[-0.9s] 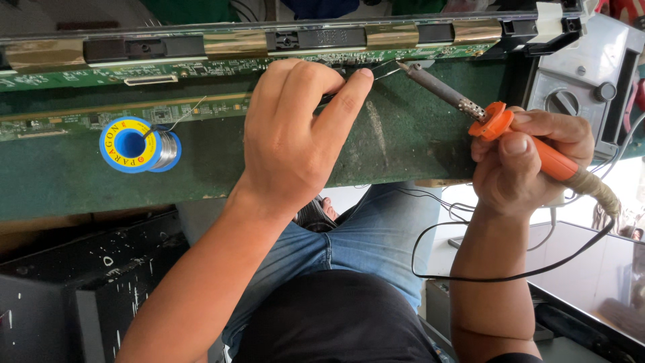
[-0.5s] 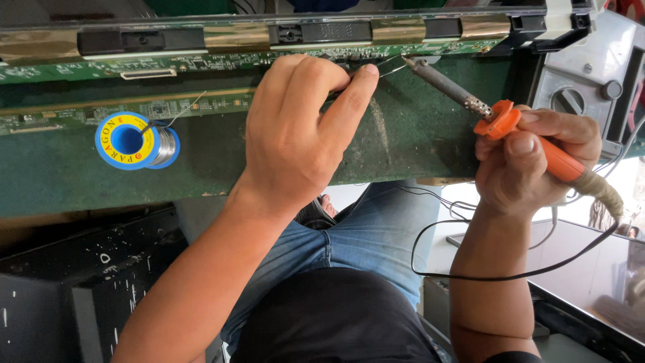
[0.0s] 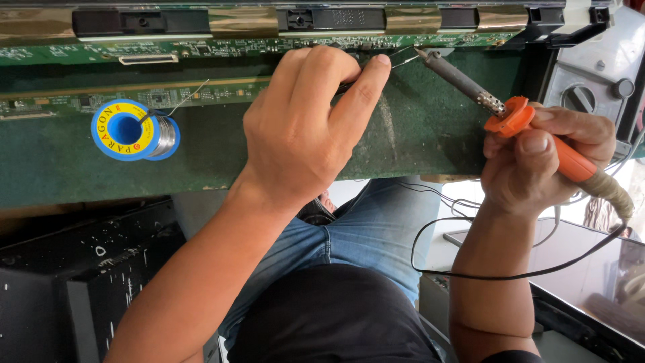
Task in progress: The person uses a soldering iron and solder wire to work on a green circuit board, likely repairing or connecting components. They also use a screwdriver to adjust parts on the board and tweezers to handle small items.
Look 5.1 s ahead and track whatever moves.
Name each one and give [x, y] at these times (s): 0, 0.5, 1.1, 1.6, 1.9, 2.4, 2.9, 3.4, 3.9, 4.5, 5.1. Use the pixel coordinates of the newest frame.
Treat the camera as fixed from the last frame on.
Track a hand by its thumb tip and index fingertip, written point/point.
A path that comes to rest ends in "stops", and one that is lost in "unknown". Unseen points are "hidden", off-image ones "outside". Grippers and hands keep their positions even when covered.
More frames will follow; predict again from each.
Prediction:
orange-handled soldering iron: [513, 118] [513, 116] [512, 115] [513, 116] [515, 115] [515, 113] [516, 113] [517, 114] [514, 115] [512, 114] [493, 212]
black metal tweezers: [391, 61] [391, 60] [391, 58] [392, 59] [391, 58] [394, 60] [393, 61] [390, 64] [388, 64] [385, 64] [326, 108]
left hand: [347, 51]/[378, 61] [356, 52]/[377, 57] [362, 49]/[374, 52] [360, 51]/[376, 55] [358, 50]/[373, 55] [362, 51]/[382, 54] [363, 53]/[383, 54] [357, 51]/[381, 57] [353, 51]/[379, 57] [341, 55]/[381, 58] [307, 99]/[328, 102]
right hand: [540, 136]/[545, 122] [540, 136]/[544, 123] [540, 129]/[542, 122] [540, 131]/[545, 123] [544, 129]/[549, 121] [544, 125]/[547, 120] [546, 126]/[543, 118] [547, 127]/[544, 119] [543, 128]/[542, 118] [542, 127]/[539, 117] [513, 230]/[524, 224]

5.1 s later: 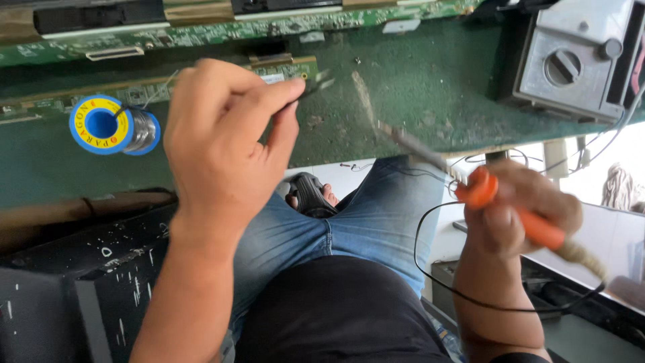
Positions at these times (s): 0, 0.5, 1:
orange-handled soldering iron: [480, 189] [371, 229] [431, 264]
black metal tweezers: [302, 94] [270, 122] [254, 125]
left hand: [277, 84]/[295, 84] [242, 163]/[256, 148] [318, 267]/[341, 255]
right hand: [501, 205]/[512, 199] [379, 237]/[376, 233] [457, 281]/[452, 265]

